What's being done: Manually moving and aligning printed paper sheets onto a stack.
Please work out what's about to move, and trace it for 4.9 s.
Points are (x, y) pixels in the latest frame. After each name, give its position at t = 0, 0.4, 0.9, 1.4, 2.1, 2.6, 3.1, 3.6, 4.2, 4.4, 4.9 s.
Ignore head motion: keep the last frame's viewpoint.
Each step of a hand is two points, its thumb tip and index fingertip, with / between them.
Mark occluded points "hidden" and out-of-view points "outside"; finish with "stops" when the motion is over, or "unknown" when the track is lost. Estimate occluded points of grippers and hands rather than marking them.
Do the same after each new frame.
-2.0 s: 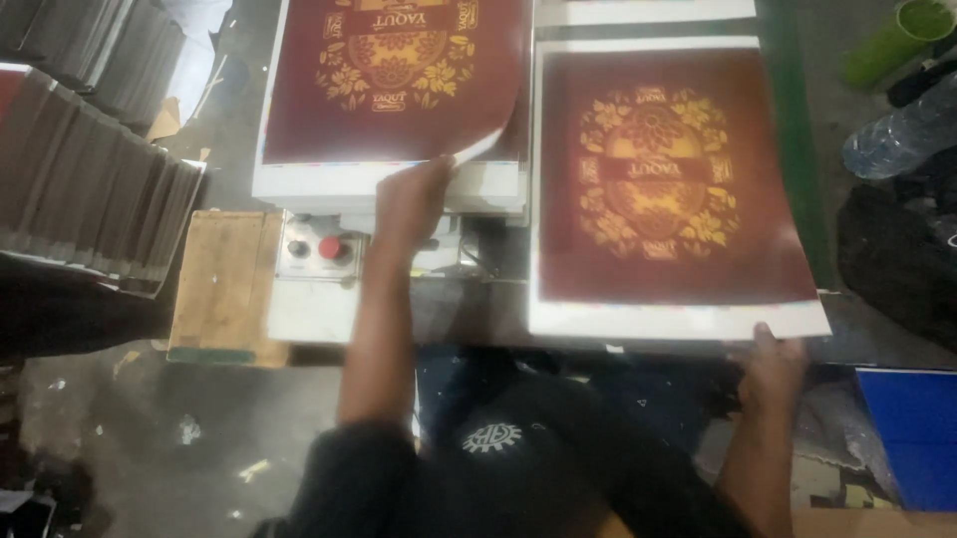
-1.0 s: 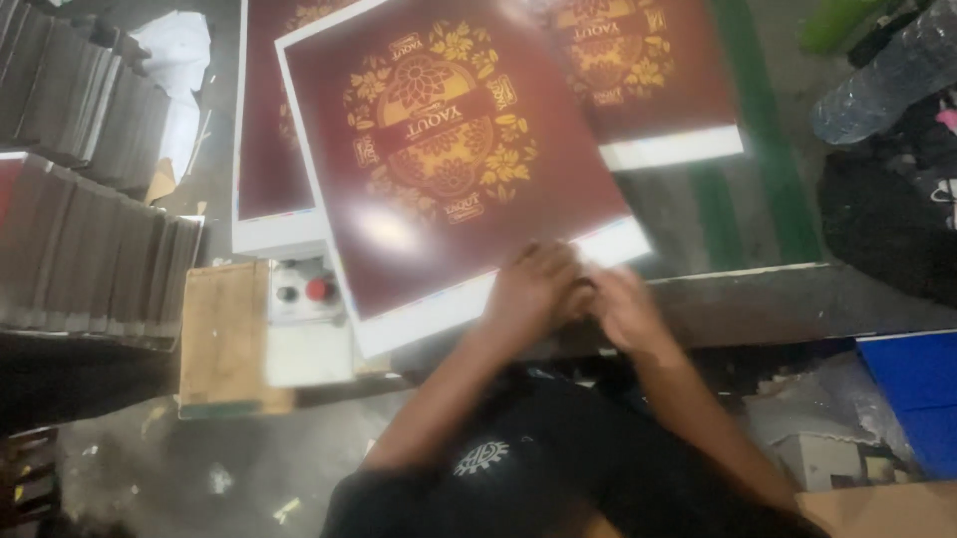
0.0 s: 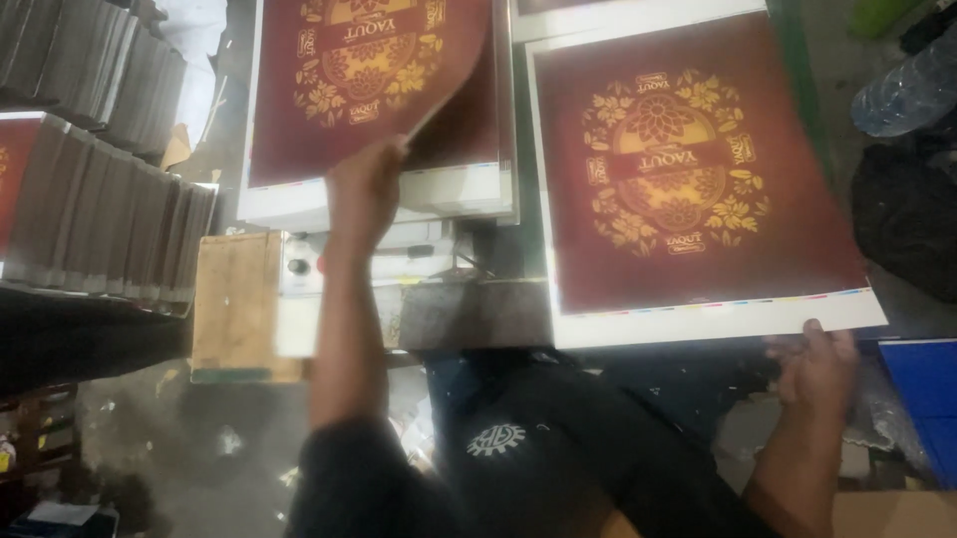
maroon and gold printed sheet: (668, 164) (638, 124) (647, 19) (647, 19) hidden hidden hidden hidden hidden hidden hidden
maroon and gold printed sheet: (371, 36) (374, 64) (420, 90) (504, 113) (661, 158) (643, 119) (653, 36) (653, 36) hidden hidden hidden
maroon and gold printed sheet: hidden hidden (274, 75) (274, 75) (361, 35) (384, 61) (392, 93) (528, 122) (665, 142) (670, 160) (634, 105)
maroon and gold printed sheet: hidden hidden hidden hidden hidden hidden (284, 82) (284, 82) (361, 36) (359, 39) (361, 71)
left hand: (402, 154)/(405, 145) (434, 193)/(437, 184) (540, 250)/(531, 243) (544, 239)/(539, 223) (438, 183)/(430, 175) (446, 193)/(451, 193) (574, 267)/(556, 265) (514, 210)/(505, 210) (443, 181)/(433, 168) (401, 141)/(403, 136) (462, 200)/(464, 195)
right hand: (810, 321)/(808, 303) (764, 263)/(761, 254) (674, 256)/(673, 236) (702, 252)/(697, 237) (827, 317)/(830, 301) (774, 262)/(777, 252) (672, 268)/(666, 252) (721, 265)/(714, 252) (822, 319)/(823, 305) (822, 325)/(821, 310) (766, 241)/(765, 232)

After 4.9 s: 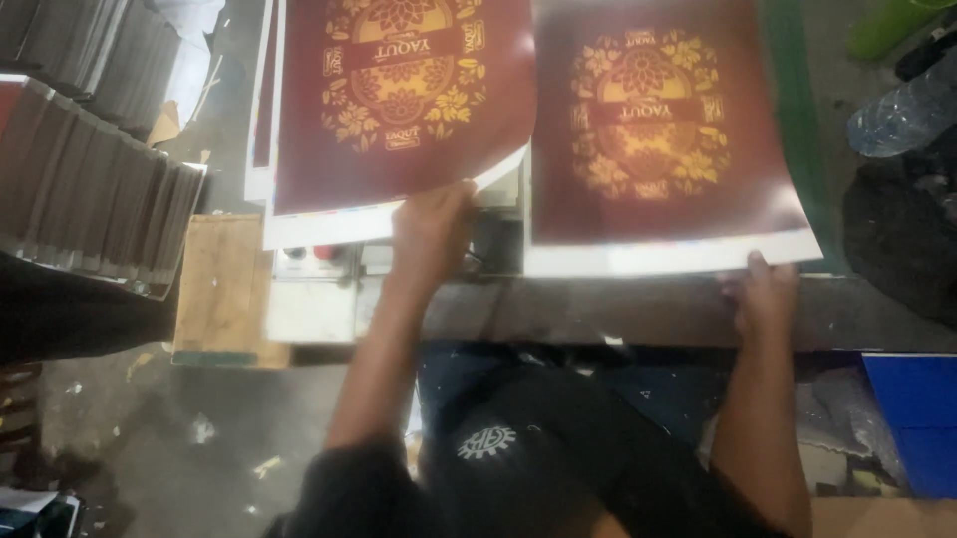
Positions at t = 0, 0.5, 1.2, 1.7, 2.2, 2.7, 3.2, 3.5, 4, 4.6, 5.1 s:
maroon and gold printed sheet: (648, 112) (661, 23) (661, 23) hidden hidden hidden hidden hidden hidden hidden hidden
maroon and gold printed sheet: (401, 54) (423, 93) (619, 136) (655, 172) (634, 120) (643, 51) (643, 51) (643, 51) hidden hidden hidden
maroon and gold printed sheet: hidden (278, 73) (278, 73) (374, 22) (394, 57) (462, 111) (587, 132) (649, 164) (638, 175) (645, 2) (645, 2)
maroon and gold printed sheet: hidden hidden hidden hidden hidden (363, 20) (363, 20) (363, 20) (379, 31) (420, 79) (502, 114)
left hand: (467, 196)/(469, 191) (590, 270)/(571, 271) (453, 186)/(436, 142) (418, 137)/(423, 137) (466, 193)/(464, 197) (605, 292)/(588, 284) (475, 187)/(466, 167) (458, 192)/(445, 146) (421, 159)/(425, 161) (526, 237)/(510, 241) (585, 263)/(582, 246)
right hand: (754, 254)/(753, 246) (638, 270)/(627, 259) (768, 301)/(768, 291) (780, 327)/(787, 311) (759, 255)/(760, 248) (634, 289)/(619, 276) (762, 291)/(764, 276) (801, 328)/(806, 312) (774, 330)/(776, 318) (732, 288)/(735, 272) (670, 274)/(659, 272)

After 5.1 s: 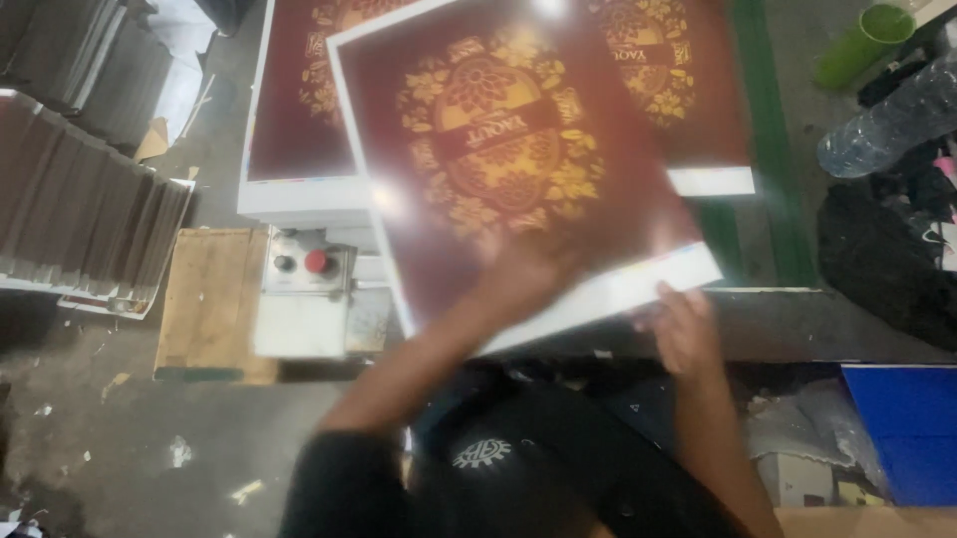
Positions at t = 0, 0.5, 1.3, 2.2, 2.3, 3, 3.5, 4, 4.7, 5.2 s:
maroon and gold printed sheet: (498, 131) (632, 170) (633, 172) (636, 56) (636, 56) (636, 56) hidden hidden hidden hidden
maroon and gold printed sheet: (302, 75) (302, 75) (387, 65) (469, 140) (500, 140) (653, 187) (629, 174) (632, 9) stops
maroon and gold printed sheet: hidden hidden hidden (301, 52) (301, 52) (376, 37) (397, 66) (421, 101) (547, 147) (639, 183)
left hand: (577, 275)/(574, 259) (450, 211)/(440, 161) (443, 195)/(446, 196) (594, 305)/(578, 282) (546, 258)/(541, 245) (435, 195)/(425, 171) (437, 199)/(442, 193) (504, 258)/(497, 256) (495, 216)/(493, 215) (447, 210)/(438, 172)
right hand: (658, 288)/(647, 286) (779, 337)/(780, 322) (752, 323)/(751, 314) (642, 302)/(628, 296) (675, 301)/(672, 285) (791, 353)/(793, 337) (751, 332)/(751, 323) (717, 295)/(715, 285) (696, 301)/(690, 296) (781, 340)/(785, 321)

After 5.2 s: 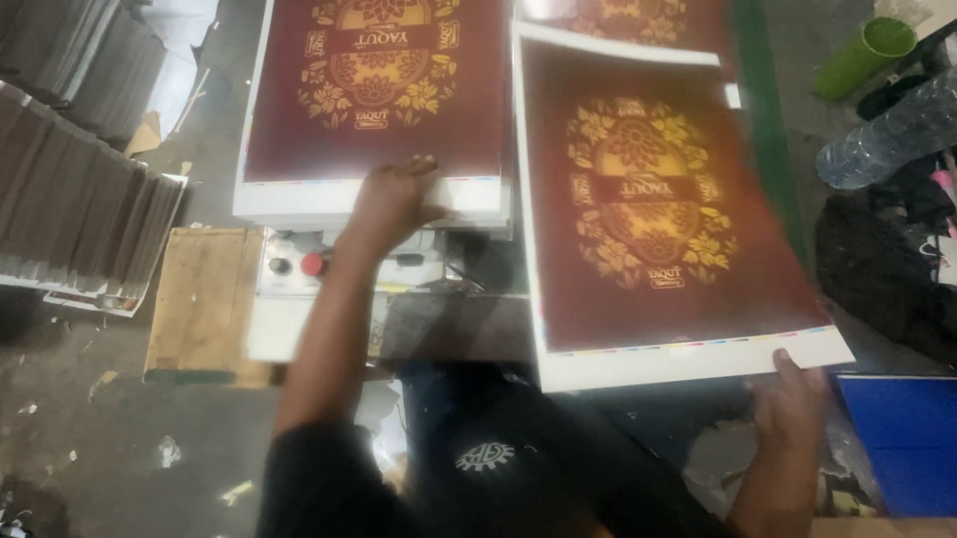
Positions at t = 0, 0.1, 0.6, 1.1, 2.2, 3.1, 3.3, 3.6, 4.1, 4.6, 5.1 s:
maroon and gold printed sheet: (646, 194) (657, 197) (632, 179) (638, 114) (638, 114) hidden hidden hidden hidden hidden hidden
maroon and gold printed sheet: (381, 40) (383, 42) (401, 76) (447, 139) (651, 183) (632, 149) (637, 112) (637, 112) (637, 112) (637, 112) hidden
maroon and gold printed sheet: hidden hidden hidden (274, 98) (274, 98) (396, 75) (412, 97) (463, 140) (571, 165) (661, 200) (638, 183)
maroon and gold printed sheet: hidden hidden hidden hidden hidden hidden hidden (281, 87) (281, 87) (378, 42) (390, 64)
left hand: (449, 214)/(440, 176) (443, 201)/(435, 183) (438, 205)/(446, 202) (555, 280)/(536, 276) (445, 211)/(433, 180) (457, 211)/(448, 219) (495, 248)/(479, 250) (596, 319)/(575, 306) (465, 203)/(465, 198) (449, 202)/(441, 177) (434, 186)/(440, 185)
right hand: (779, 350)/(783, 332) (784, 356)/(790, 340) (739, 324)/(741, 316) (684, 307)/(682, 291) (782, 348)/(782, 333) (732, 284)/(730, 279) (712, 297)/(717, 287) (623, 318)/(610, 303) (728, 319)/(730, 294) (782, 359)/(785, 344) (748, 331)/(747, 323)

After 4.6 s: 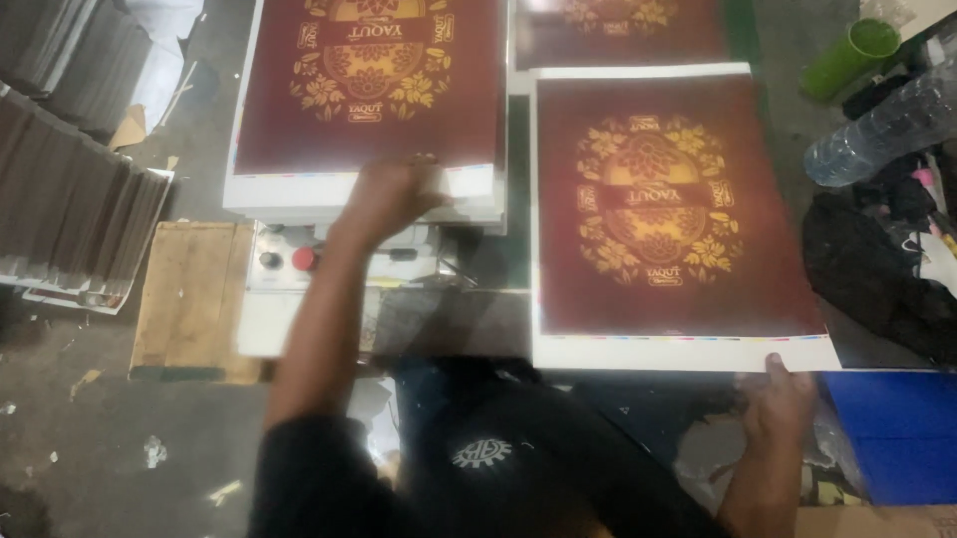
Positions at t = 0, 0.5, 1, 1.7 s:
maroon and gold printed sheet: (655, 197) (633, 180) (626, 110) (626, 110)
maroon and gold printed sheet: (374, 36) (387, 58) (397, 90) (481, 127)
left hand: (444, 199)/(436, 173) (430, 182)/(436, 181) (472, 236)/(465, 234) (531, 276)/(528, 256)
right hand: (771, 355)/(774, 341) (737, 328)/(736, 320) (702, 283)/(713, 272) (635, 291)/(626, 289)

